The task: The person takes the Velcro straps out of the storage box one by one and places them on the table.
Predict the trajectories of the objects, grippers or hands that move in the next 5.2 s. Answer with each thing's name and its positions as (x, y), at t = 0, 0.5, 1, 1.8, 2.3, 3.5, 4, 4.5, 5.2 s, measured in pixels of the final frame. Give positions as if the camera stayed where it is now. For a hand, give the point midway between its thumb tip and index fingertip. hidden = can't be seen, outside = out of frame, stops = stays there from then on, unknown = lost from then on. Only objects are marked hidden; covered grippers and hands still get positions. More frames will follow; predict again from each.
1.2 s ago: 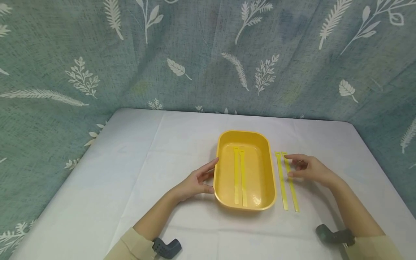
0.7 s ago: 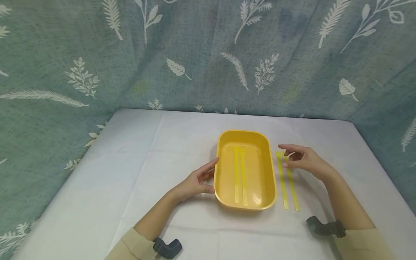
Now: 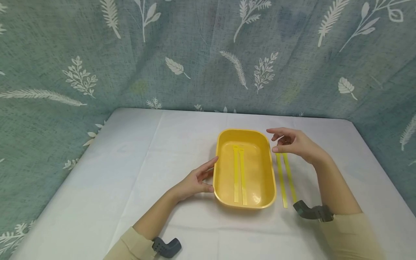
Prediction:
yellow Velcro strap: (236, 173) (236, 173) (236, 173) (236, 173) (237, 173) (233, 171) (228, 164) (235, 160) (235, 152)
right hand: (261, 140) (249, 133) (232, 134) (226, 145) (227, 151) (222, 152) (219, 146) (220, 139) (223, 134)

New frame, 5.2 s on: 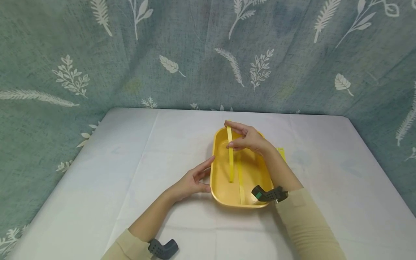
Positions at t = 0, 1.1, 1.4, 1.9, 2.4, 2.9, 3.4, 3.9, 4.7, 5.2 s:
yellow Velcro strap: (231, 151) (237, 144) (242, 144) (253, 141) (266, 142) (282, 148) (295, 160) (301, 173) (297, 177) (295, 177)
right hand: (219, 133) (229, 126) (235, 124) (245, 122) (258, 124) (273, 130) (285, 142) (287, 155) (284, 161) (283, 162)

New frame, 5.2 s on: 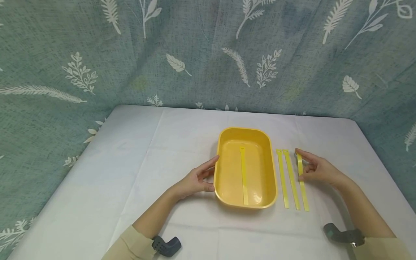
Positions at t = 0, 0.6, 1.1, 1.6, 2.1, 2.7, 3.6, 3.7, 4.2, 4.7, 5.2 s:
right hand: (288, 163) (288, 168) (285, 166) (280, 155) (273, 145) (264, 141) (237, 138) (234, 139) (231, 148) (233, 152) (228, 152)

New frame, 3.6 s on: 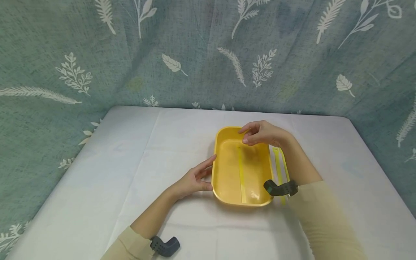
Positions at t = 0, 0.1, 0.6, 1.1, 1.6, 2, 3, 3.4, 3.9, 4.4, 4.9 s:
yellow Velcro strap: (242, 173) (242, 173) (242, 173) (242, 173) (237, 173) (232, 172) (231, 169) (233, 167) (239, 164) (235, 159) (236, 158)
right hand: (234, 137) (231, 138) (228, 148) (230, 151) (225, 152) (220, 152) (220, 151) (218, 148) (218, 144) stops

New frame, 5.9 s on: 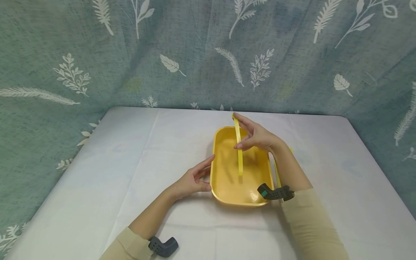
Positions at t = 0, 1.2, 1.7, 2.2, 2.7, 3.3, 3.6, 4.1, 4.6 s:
yellow Velcro strap: (239, 145) (270, 145) (293, 156) (309, 163) (314, 174) (309, 176) stops
right hand: (228, 129) (259, 129) (280, 140) (296, 148) (301, 157) (294, 161) (294, 162) (292, 168) (292, 170)

